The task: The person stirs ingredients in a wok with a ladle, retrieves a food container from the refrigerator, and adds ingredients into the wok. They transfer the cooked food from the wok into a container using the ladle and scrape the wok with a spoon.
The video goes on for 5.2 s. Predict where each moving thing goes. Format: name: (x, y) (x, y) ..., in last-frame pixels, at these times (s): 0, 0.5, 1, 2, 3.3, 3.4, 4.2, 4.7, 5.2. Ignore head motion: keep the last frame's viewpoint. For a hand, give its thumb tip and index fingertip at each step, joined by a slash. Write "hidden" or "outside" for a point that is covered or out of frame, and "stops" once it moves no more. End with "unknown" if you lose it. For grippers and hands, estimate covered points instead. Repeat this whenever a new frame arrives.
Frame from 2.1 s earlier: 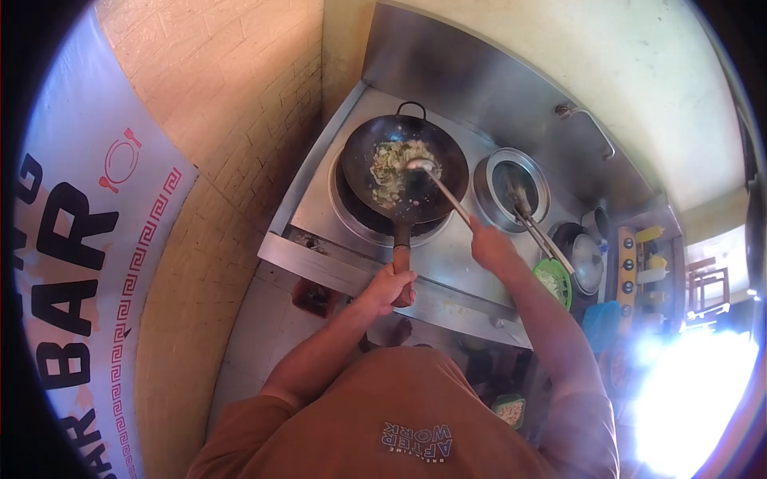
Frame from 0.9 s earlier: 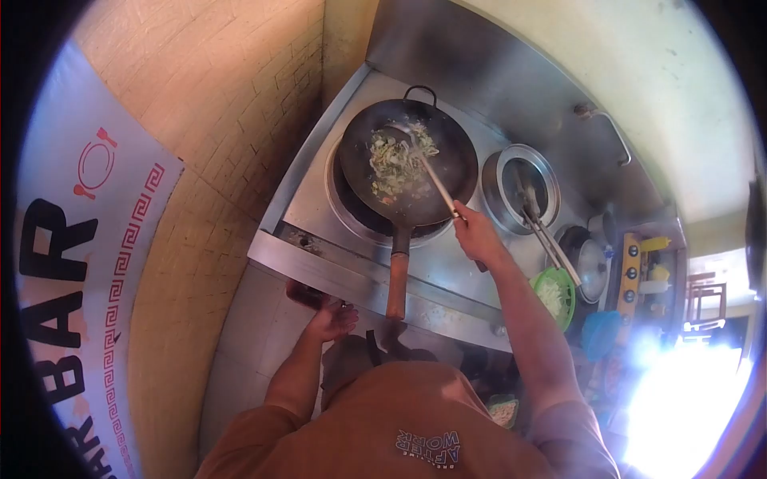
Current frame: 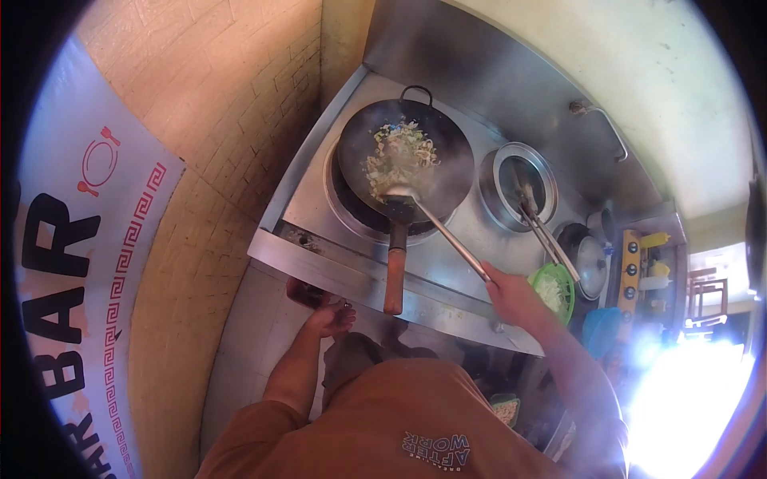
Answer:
black wok with wooden handle: (406, 163) (406, 163) (406, 163) (408, 167) (574, 456) (576, 458) (572, 454) outside outside
long metal ladle with wooden grip: (443, 231) (463, 229) (432, 179) (438, 191) outside outside outside outside outside
left hand: (341, 299)/(347, 307) (341, 299)/(346, 305) (341, 300)/(346, 306) (399, 273)/(413, 282) outside outside outside outside outside
right hand: (492, 284)/(486, 261) (505, 282)/(500, 257) (460, 220)/(459, 207) (460, 244)/(462, 223) outside outside outside outside outside

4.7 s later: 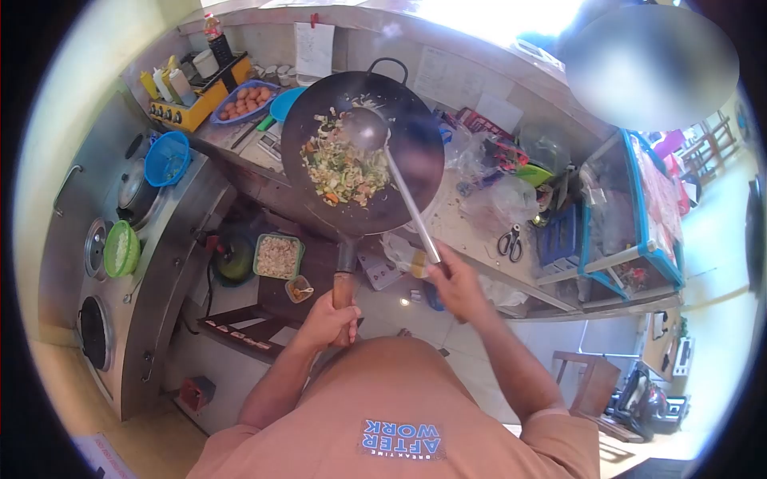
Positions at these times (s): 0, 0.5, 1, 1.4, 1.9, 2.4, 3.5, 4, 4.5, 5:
black wok with wooden handle: (362, 154) (388, 153) (387, 144) (383, 136) (389, 135) (395, 134) (394, 141) (398, 135) (402, 131) (395, 129)
long metal ladle with wooden grip: (404, 192) (451, 197) (459, 213) (463, 225) (462, 192) (471, 229) (469, 226) (464, 224) (467, 204) (462, 203)
left hand: (360, 312)/(353, 303) (376, 297)/(369, 291) (373, 285)/(366, 280) (368, 281)/(361, 272) stops
right hand: (432, 270)/(433, 245) (486, 256)/(482, 228) (488, 267)/(487, 242) (493, 283)/(492, 257) (489, 253)/(490, 229) (500, 287)/(501, 262) (501, 287)/(500, 265) (494, 289)/(495, 264) (497, 268)/(498, 245) (491, 269)/(492, 245)

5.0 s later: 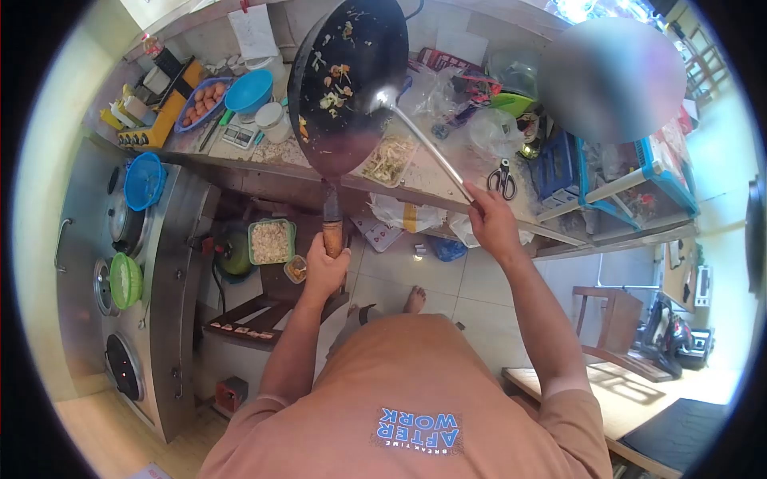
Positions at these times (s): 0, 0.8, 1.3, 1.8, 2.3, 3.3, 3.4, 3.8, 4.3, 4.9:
long metal ladle with wooden grip: (429, 146) (380, 147) (413, 162) (428, 159) (419, 169) (414, 104) (412, 98) (410, 117) (429, 155) (435, 171)
right hand: (476, 214)/(472, 186) (452, 219)/(441, 194) (475, 220)/(462, 199) (480, 221)/(471, 197) (477, 233)/(468, 209) (448, 179)/(446, 148) (446, 181)/(442, 150) (457, 192)/(452, 162) (473, 223)/(466, 195) (478, 242)/(471, 215)

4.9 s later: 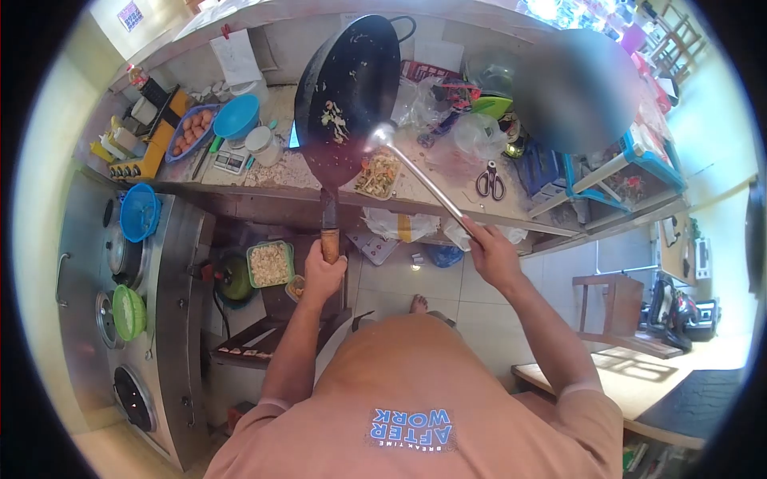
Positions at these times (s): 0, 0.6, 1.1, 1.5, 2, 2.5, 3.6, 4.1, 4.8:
long metal ladle with wooden grip: (424, 180) (433, 191) (404, 159) (423, 172) (401, 166) (417, 181) (370, 152) (413, 153) (415, 163)
right hand: (473, 244)/(463, 218) (479, 246)/(469, 223) (448, 221)/(439, 195) (466, 231)/(458, 205) (455, 229)/(443, 206) (468, 238)/(457, 214) (424, 222)/(415, 194) (456, 210)/(444, 184) (460, 221)/(451, 198)

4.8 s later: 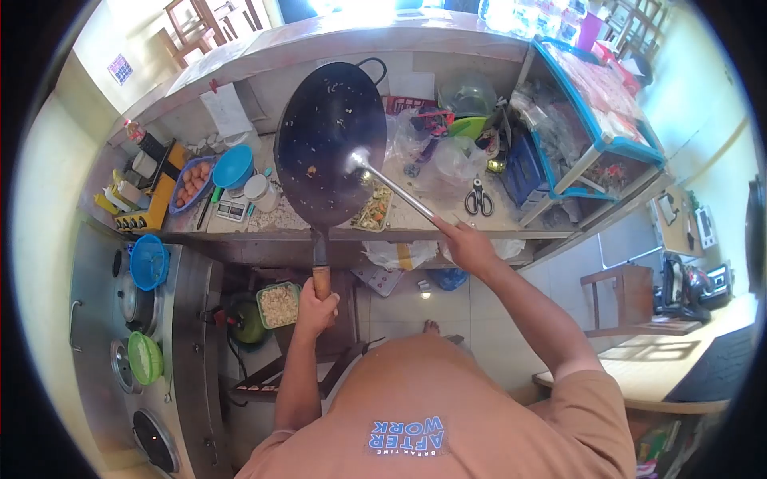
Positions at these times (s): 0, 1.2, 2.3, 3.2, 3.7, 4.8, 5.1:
black wok with wooden handle: (331, 146) (331, 150) (345, 155) (334, 149) (333, 149) (326, 147) (327, 149)
long metal ladle with wooden grip: (400, 193) (411, 215) (405, 209) (403, 203) (394, 202) (394, 172) (399, 202)
left hand: (335, 295)/(327, 287) (333, 303)/(324, 294) (337, 305)/(328, 296) (333, 302)/(324, 293) (332, 302)/(323, 292) (326, 311)/(316, 298) (326, 309)/(317, 297)
right hand: (450, 241)/(438, 220) (460, 268)/(449, 246) (457, 267)/(444, 244) (453, 263)/(440, 240) (449, 264)/(435, 241) (425, 237)/(425, 211) (435, 257)/(431, 234)

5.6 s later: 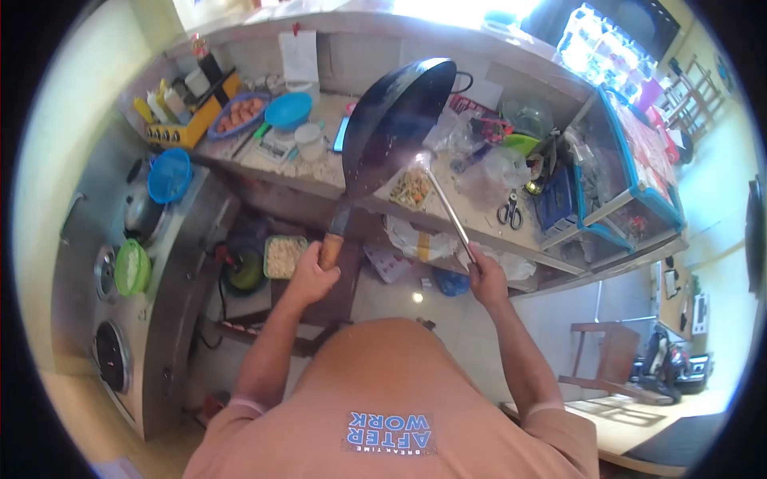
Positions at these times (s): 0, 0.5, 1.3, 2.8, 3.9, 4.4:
black wok with wooden handle: (395, 129) (401, 133) (404, 127) (121, 294) (93, 382) (88, 369)
long metal ladle with wooden grip: (447, 206) (443, 198) (449, 218) (208, 286) (102, 371) (97, 347)
left hand: (334, 265)/(327, 248) (337, 275)/(331, 259) (345, 271)/(340, 255) (215, 402)/(209, 389) (147, 435)/(146, 427) (125, 409)/(126, 404)
right hand: (472, 264)/(470, 240) (466, 263)/(464, 237) (473, 282)/(471, 257) (270, 326)/(258, 304) (120, 359)/(108, 356) (102, 336)/(96, 338)

